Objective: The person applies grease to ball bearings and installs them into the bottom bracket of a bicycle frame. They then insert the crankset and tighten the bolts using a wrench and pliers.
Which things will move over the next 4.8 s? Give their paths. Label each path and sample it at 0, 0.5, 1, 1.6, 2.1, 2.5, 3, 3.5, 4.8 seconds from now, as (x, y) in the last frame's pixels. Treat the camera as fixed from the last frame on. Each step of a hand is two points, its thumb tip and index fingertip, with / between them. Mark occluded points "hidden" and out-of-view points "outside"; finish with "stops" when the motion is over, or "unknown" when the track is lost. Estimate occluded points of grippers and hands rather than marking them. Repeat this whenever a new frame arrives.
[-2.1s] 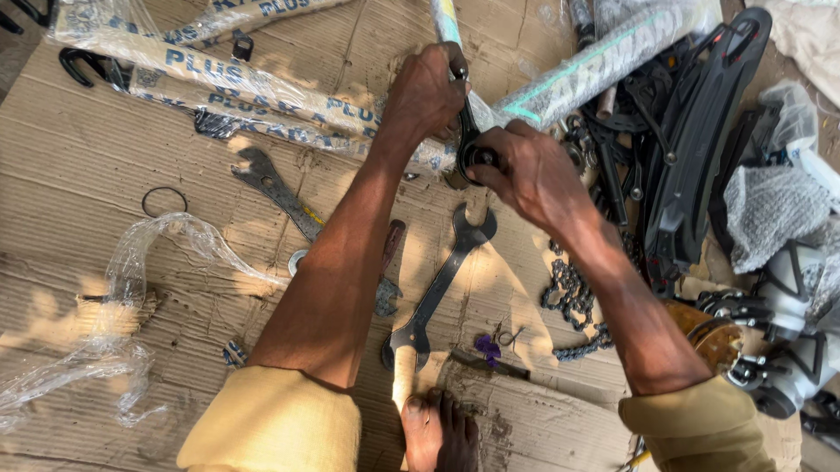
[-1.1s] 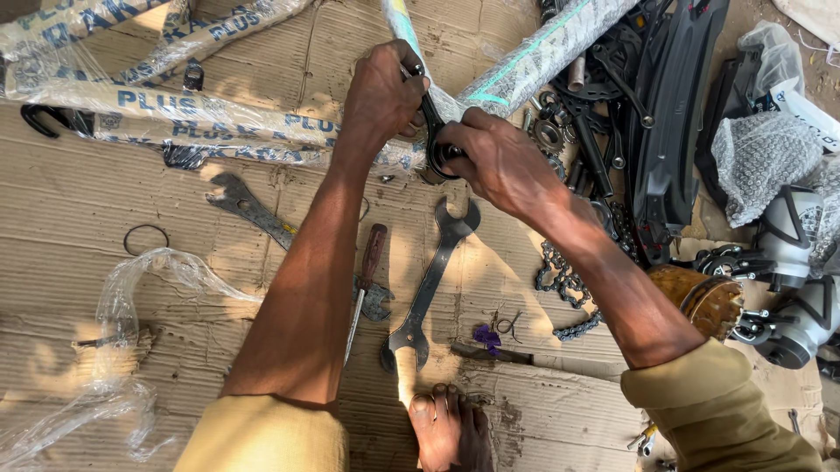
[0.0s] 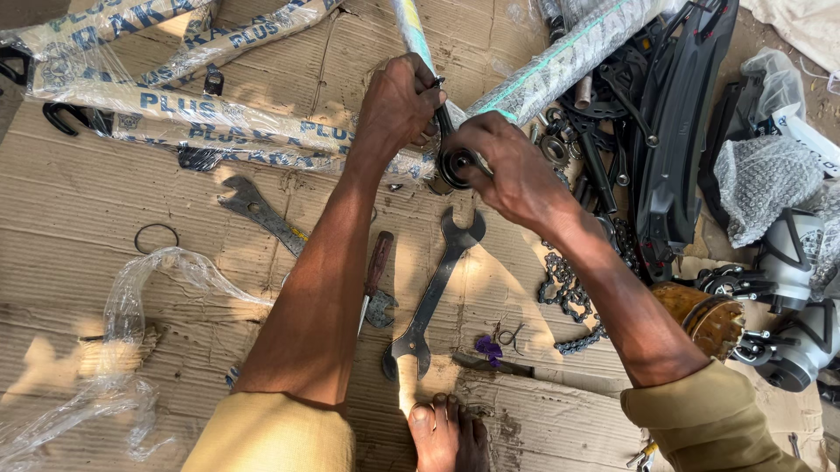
black chain guard bracket with threaded cup: (453, 155) (455, 148) (454, 154) (450, 155) (450, 158) (451, 154) (456, 154) (456, 169) (494, 188)
left hand: (444, 91)/(435, 89) (441, 92)/(442, 79) (447, 66)/(446, 85) (446, 69)/(443, 89) (451, 80)/(446, 88) (448, 93)/(454, 94) (448, 100)/(459, 93) (451, 113)/(461, 102) (484, 174)/(458, 142)
right hand: (462, 162)/(457, 145) (449, 161)/(478, 120) (455, 168)/(460, 143) (465, 160)/(460, 147) (459, 158)/(449, 143) (443, 172)/(464, 154) (447, 172)/(467, 143) (461, 179)/(456, 156) (419, 290)/(451, 262)

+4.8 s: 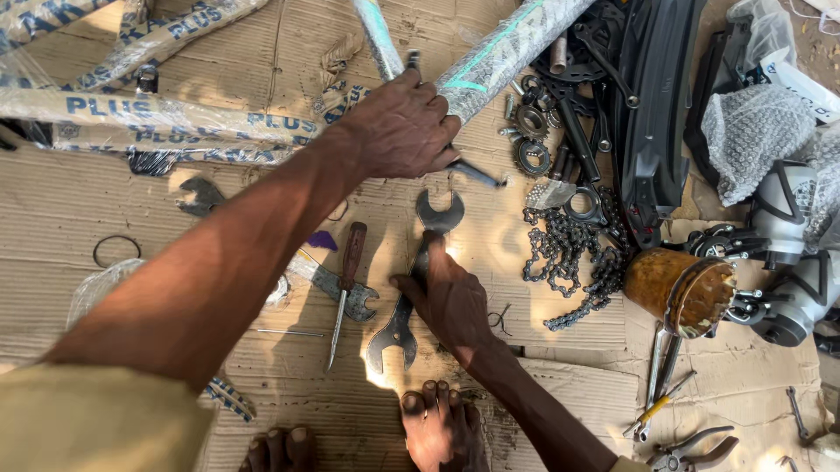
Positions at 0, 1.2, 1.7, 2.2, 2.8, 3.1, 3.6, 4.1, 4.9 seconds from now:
black chain guard bracket with threaded cup: (466, 169) (459, 122) (459, 117) (462, 119) (461, 123) stops
left hand: (454, 156)/(425, 123) (457, 145)/(416, 126) (451, 141)/(410, 136) (451, 140)/(414, 122) (452, 143)/(409, 137) (452, 143)/(413, 140) (443, 129)/(412, 137) (454, 135)/(403, 134) (455, 134)/(410, 138)
right hand: (396, 282)/(427, 250) (399, 281)/(429, 226) (413, 282)/(448, 241) (421, 293)/(431, 279) stops

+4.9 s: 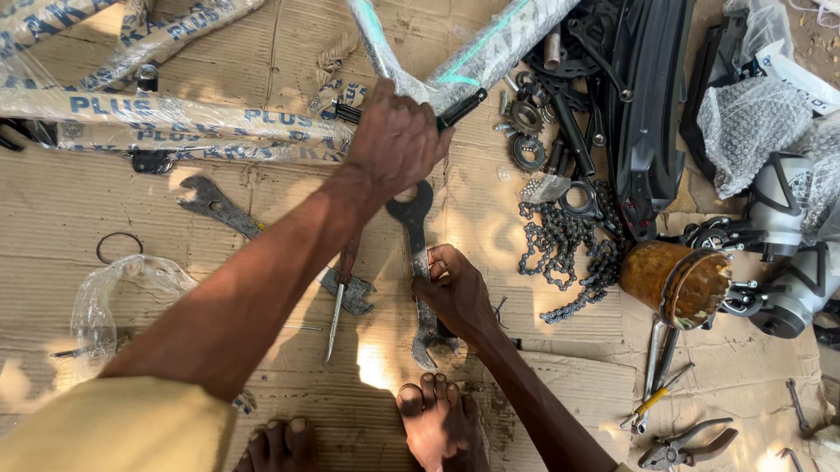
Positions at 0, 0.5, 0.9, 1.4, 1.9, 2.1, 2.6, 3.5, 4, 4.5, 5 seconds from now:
black chain guard bracket with threaded cup: (451, 115) (452, 114) (454, 114) (452, 114) (452, 112) (452, 110) (442, 119) (423, 131) (421, 131) (429, 133) (424, 128)
large double open-ended wrench: (421, 270) (421, 267) (422, 269) (423, 269) (420, 267) (421, 265) (423, 263) (445, 258) (428, 235) (543, 126) (521, 93)
plastic-wrapped bicycle frame: (278, 119) (280, 117) (282, 117) (277, 120) (278, 119) (277, 114) (279, 110) (259, 109) (251, 108) (264, 111) (264, 107)
left hand: (451, 126)/(407, 131) (453, 127)/(400, 140) (449, 136)/(408, 120) (450, 132)/(407, 118) (449, 127)/(407, 121) (454, 128)/(403, 133) (452, 138)/(398, 131) (383, 105)/(383, 37) (379, 96)/(393, 50) (356, 110)/(399, 62) (356, 102)/(398, 56)
right hand: (416, 285)/(428, 267) (415, 283)/(428, 267) (417, 283)/(428, 268) (420, 282)/(430, 267) (416, 278)/(427, 266) (417, 276)/(427, 264) (419, 278)/(430, 268) (440, 238)/(430, 231) (413, 214)/(415, 217) (519, 135)/(522, 142) (506, 97)/(506, 102)

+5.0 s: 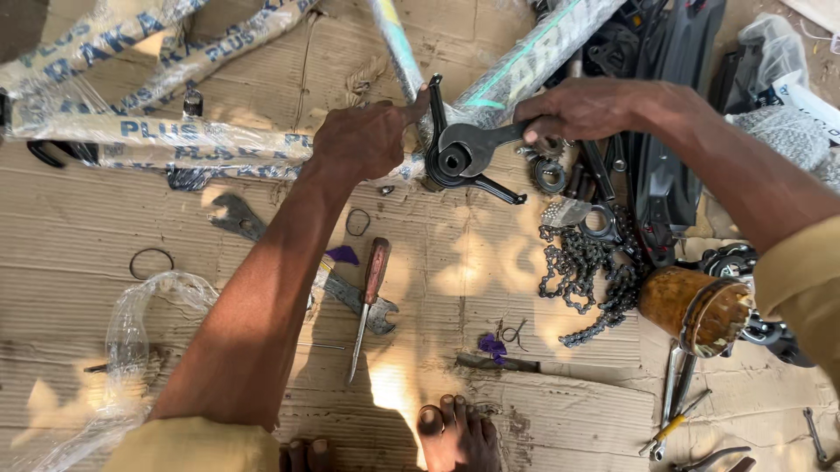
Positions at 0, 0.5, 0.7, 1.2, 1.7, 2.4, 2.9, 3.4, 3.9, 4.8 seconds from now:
large double open-ended wrench: (545, 127) (470, 276) (402, 276) (346, 195) (411, 280) (402, 252) (502, 247) (462, 285) (440, 277) (520, 252)
left hand: (385, 137)/(426, 92) (416, 135)/(416, 102) (438, 132)/(420, 106) (434, 147)/(431, 125) (441, 130)/(426, 126) (443, 161)/(431, 124) (430, 143)/(425, 127) (417, 151)/(436, 125) (420, 152)/(433, 117) (407, 195)/(443, 134)
right hand: (530, 132)/(529, 135) (461, 273)/(458, 263) (409, 262)/(404, 250) (371, 173)/(360, 157) (428, 258)/(403, 249) (414, 215)/(395, 218) (490, 237)/(483, 247) (465, 257)/(447, 254) (439, 255)/(424, 251) (494, 228)/(495, 252)

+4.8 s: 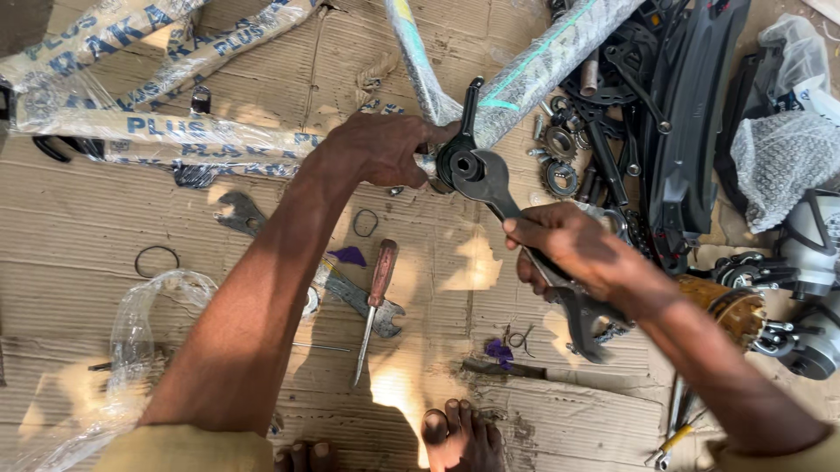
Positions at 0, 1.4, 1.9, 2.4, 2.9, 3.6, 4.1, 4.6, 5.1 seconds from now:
large double open-ended wrench: (535, 252) (518, 242) (541, 216) (553, 163) (554, 135) (389, 235) (394, 234) (480, 257) (494, 256)
left hand: (419, 190)/(457, 127) (439, 213)/(451, 130) (421, 192)/(455, 106) (421, 181)/(457, 100) (446, 180)/(471, 85) (458, 137)/(471, 116) (461, 145)/(467, 120) (460, 142)/(464, 126) (456, 139)/(457, 121)
right hand: (510, 226)/(510, 251) (497, 212)/(499, 242) (513, 198)/(528, 228) (500, 166)/(509, 180) (528, 136)/(529, 138) (400, 210)/(393, 202) (410, 208)/(396, 204) (464, 223)/(469, 244) (482, 220)/(474, 247)

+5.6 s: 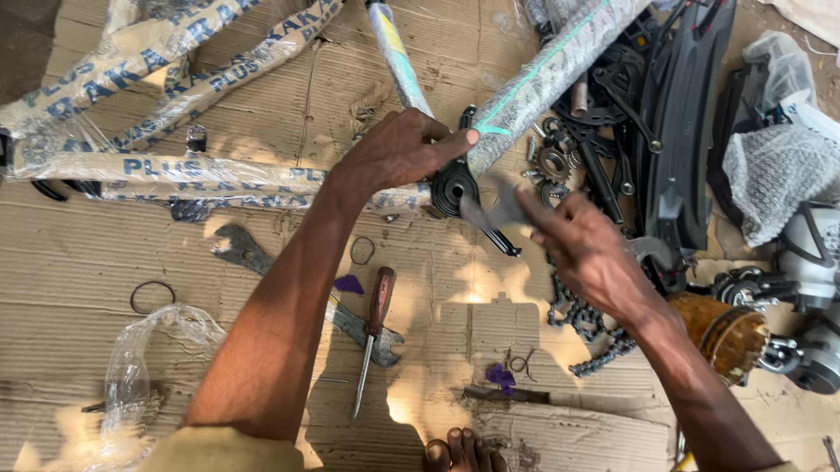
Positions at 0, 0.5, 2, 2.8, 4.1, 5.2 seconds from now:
black chain guard bracket with threaded cup: (455, 190) (456, 195) (460, 191) (466, 192) (466, 208) (467, 201)
large double open-ended wrench: (564, 232) (550, 237) (531, 266) (544, 212) (568, 174) (546, 217)
plastic-wrapped bicycle frame: (307, 177) (307, 180) (310, 177) (322, 182) (328, 200) (325, 190)
left hand: (474, 141)/(450, 151) (466, 155)/(450, 147) (483, 168)/(460, 155) (469, 250)/(471, 159) (478, 142)/(451, 186) (470, 242)/(463, 165)
right hand: (533, 239)/(521, 190) (540, 245)/(529, 211) (504, 261)/(505, 225) (513, 229)/(500, 190) (556, 190)/(527, 167) (514, 221)/(505, 188)

